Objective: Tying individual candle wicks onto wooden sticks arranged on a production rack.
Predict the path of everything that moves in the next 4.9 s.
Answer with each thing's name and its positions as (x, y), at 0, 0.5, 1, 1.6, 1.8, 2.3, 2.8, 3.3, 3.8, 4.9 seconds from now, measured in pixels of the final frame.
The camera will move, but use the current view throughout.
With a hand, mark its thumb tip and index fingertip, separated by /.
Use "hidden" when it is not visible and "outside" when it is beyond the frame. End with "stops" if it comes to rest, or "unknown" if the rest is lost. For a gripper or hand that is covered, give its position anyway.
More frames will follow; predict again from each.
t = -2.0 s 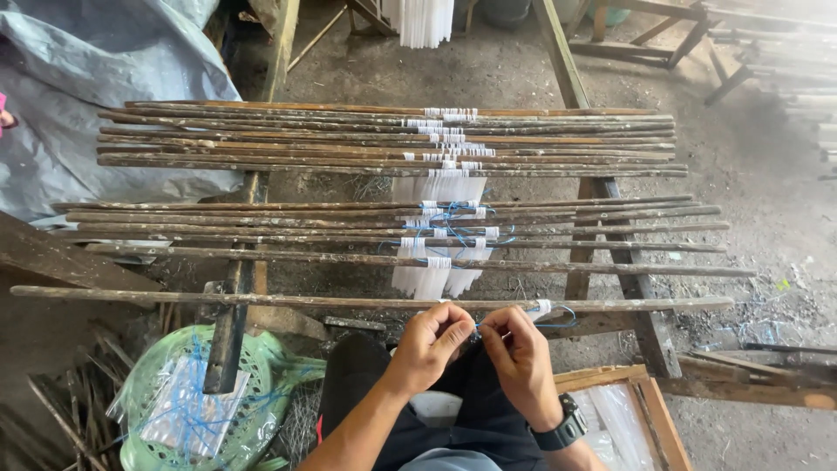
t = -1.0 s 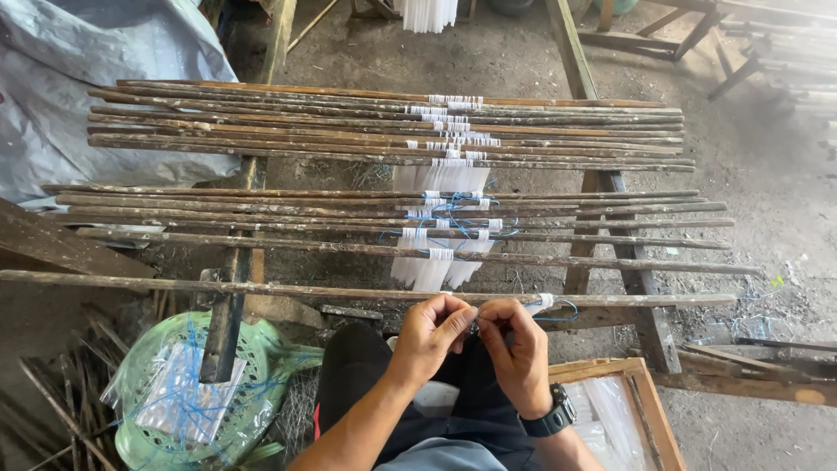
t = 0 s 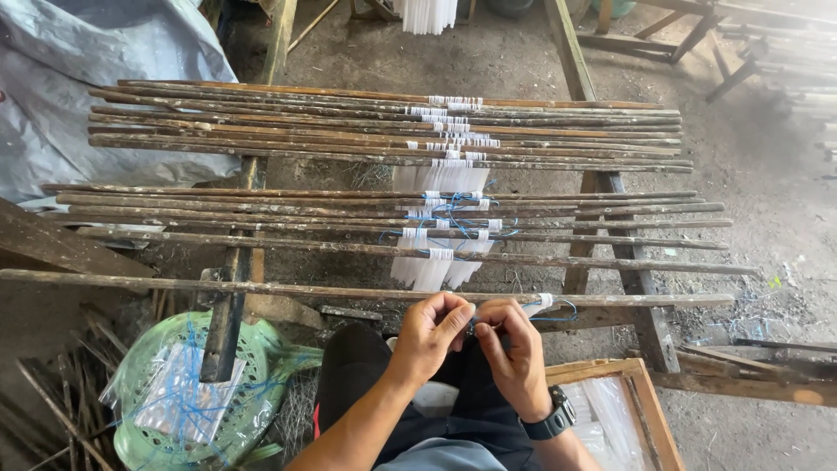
blue string: (473, 322) (473, 321) (474, 320) (469, 319) (470, 319) (475, 313) (477, 317) (482, 321) (489, 332) (464, 329)
left hand: (471, 308)/(469, 321) (472, 308)/(469, 321) (472, 309)/(470, 321) (468, 305)/(467, 320) (468, 306)/(467, 321) (472, 310)/(468, 324) (473, 312)/(469, 324) (477, 327)/(478, 320) (482, 345)/(481, 327) (456, 322)/(454, 323)
right hand: (481, 325)/(478, 328) (476, 320)/(480, 320) (479, 320)/(483, 320) (478, 327)/(476, 328) (475, 325)/(474, 327) (479, 321)/(482, 321) (486, 318)/(485, 323) (493, 320)/(489, 327) (512, 331)/(506, 337) (474, 329)/(470, 327)

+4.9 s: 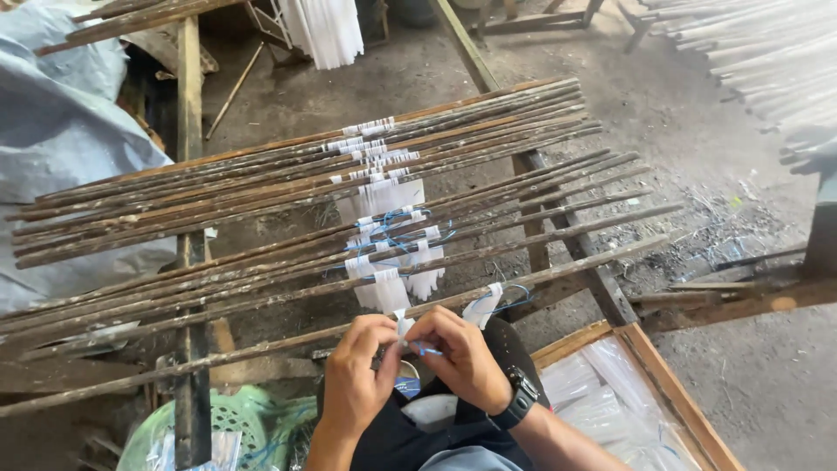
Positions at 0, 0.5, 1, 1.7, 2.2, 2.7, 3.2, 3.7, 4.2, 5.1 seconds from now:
wooden stick with white candles: (327, 196) (327, 196) (327, 196) (327, 196) (327, 196) (327, 196) (327, 196) (327, 196) (372, 195) (320, 128)
blue string: (412, 345) (417, 355) (411, 354) (410, 364) (394, 344) (396, 341) (397, 338) (398, 335) (398, 335) hidden
white candle bundle with blue loop: (484, 306) (484, 306) (484, 306) (484, 306) (473, 312) (459, 340) (436, 326) (444, 314) stops
left hand: (398, 342)/(398, 343) (399, 374)/(400, 382) (360, 361)/(364, 379) (412, 405)/(393, 418) (379, 370)/(381, 377) (451, 327)/(451, 337) (415, 326)/(413, 316) (380, 307)/(370, 296) (323, 212)/(312, 203) (271, 162)/(232, 171)
right hand: (413, 344)/(411, 344) (420, 352)/(407, 349) (430, 355)/(420, 365) (501, 321)/(492, 324) (507, 312)/(503, 315) (449, 295)/(434, 303) (426, 336)/(426, 318) (441, 276)/(436, 237) (462, 188)/(472, 164) (459, 177)/(471, 167)

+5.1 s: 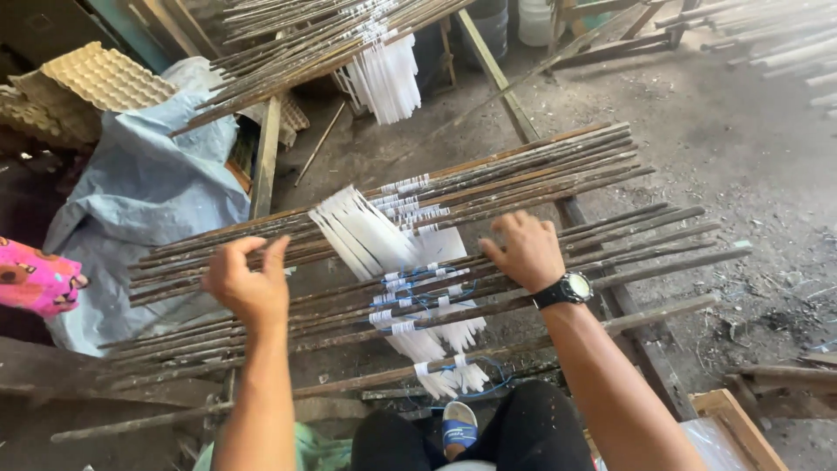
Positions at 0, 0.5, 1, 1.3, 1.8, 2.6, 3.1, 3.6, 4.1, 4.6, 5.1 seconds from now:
wooden stick with white candles: (399, 374) (399, 374) (399, 374) (361, 377) (389, 333) (372, 347) stops
wooden stick with white candles: (343, 199) (176, 307) outside outside outside (378, 382) (356, 380) (344, 394) (343, 394) (350, 391) (343, 393)
white candle bundle with blue loop: (469, 374) (469, 374) (469, 374) (450, 381) hidden hidden (453, 345) stops
left hand: (293, 234)/(259, 244) (89, 371)/(52, 391) outside outside (331, 467)/(301, 468) (356, 390)/(338, 386) (365, 388)/(343, 383) (361, 400)/(342, 390) stops
right hand: (486, 237)/(499, 226) (486, 241)/(501, 245) (501, 266)/(502, 266) (411, 386)/(419, 366) (414, 345)/(417, 330) (511, 386)/(516, 362) (481, 382)/(479, 362) (459, 395)/(465, 387) (470, 385)/(472, 382) (464, 384)/(467, 384) (460, 388)/(462, 392)

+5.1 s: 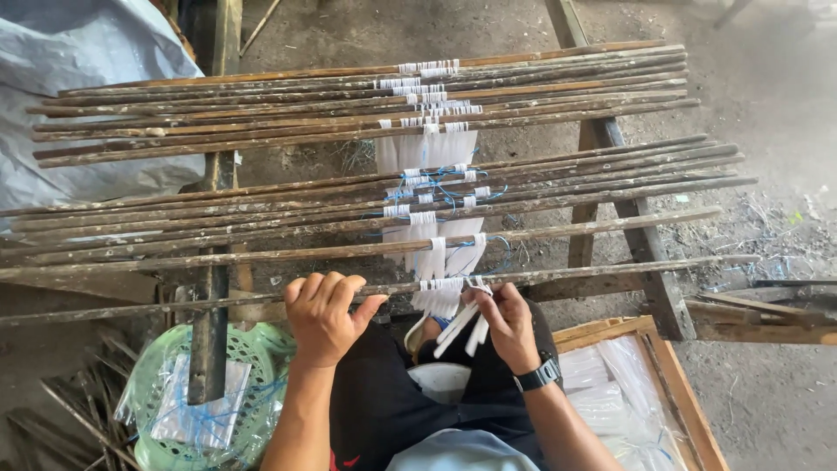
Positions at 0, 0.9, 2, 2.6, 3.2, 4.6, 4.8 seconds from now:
small bunch of white candles: (466, 321) (470, 322) (479, 292) (470, 292) (462, 327) (475, 340) (484, 333)
right hand: (476, 294)/(475, 298) (459, 315)/(463, 312) (474, 296)/(478, 298) (464, 295)/(468, 293) (468, 304)/(466, 298) (484, 332)/(464, 314) (486, 327)/(471, 315)

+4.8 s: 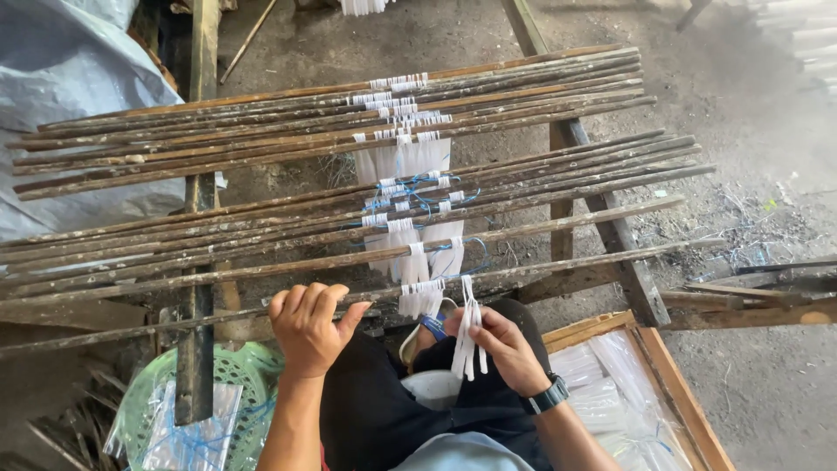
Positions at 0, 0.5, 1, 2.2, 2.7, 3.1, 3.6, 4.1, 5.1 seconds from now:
wooden stick with white candles: (373, 294) (376, 293) (375, 290) (382, 300) (385, 297) (384, 283) (379, 269) (375, 264) (373, 248)
small bunch of white candles: (468, 332) (463, 337) (541, 287) (516, 279) stops
left hand: (368, 301)/(342, 292) (369, 299)/(344, 290) (368, 300)/(341, 291) (367, 299)/(342, 289) (367, 297)/(343, 287) (370, 299)/(346, 285) (374, 309)/(346, 293) (377, 304)/(347, 289) (382, 312)/(350, 301)
right hand: (469, 327)/(455, 316) (466, 328)/(454, 315) (528, 293)/(539, 280) (464, 302)/(462, 297) (463, 309)/(462, 301) (433, 293)/(444, 292) (438, 297)/(449, 291) (446, 295)/(445, 290) (484, 342)/(474, 313)

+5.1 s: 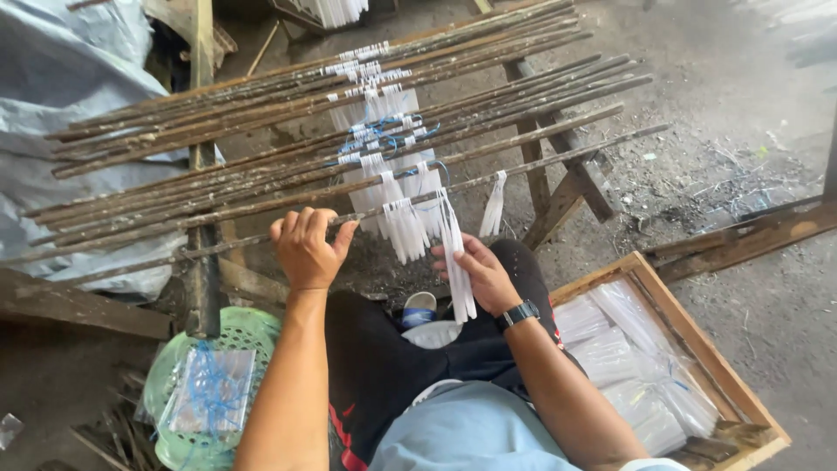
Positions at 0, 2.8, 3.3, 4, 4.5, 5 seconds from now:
wooden stick with white candles: (364, 215) (349, 203) (335, 227) (364, 218) stops
blue string: hidden hidden hidden (356, 310) (435, 313) (424, 319)
left hand: (358, 226)/(331, 222) (170, 427)/(170, 420) (117, 429)/(129, 431) (365, 347)/(366, 344) (400, 354)/(399, 353) (377, 351)/(372, 350)
right hand: (456, 255)/(448, 235) (493, 209)/(481, 195) (432, 215)/(440, 197) (399, 342)/(382, 343) (446, 291)/(434, 297) (476, 271)/(462, 279)

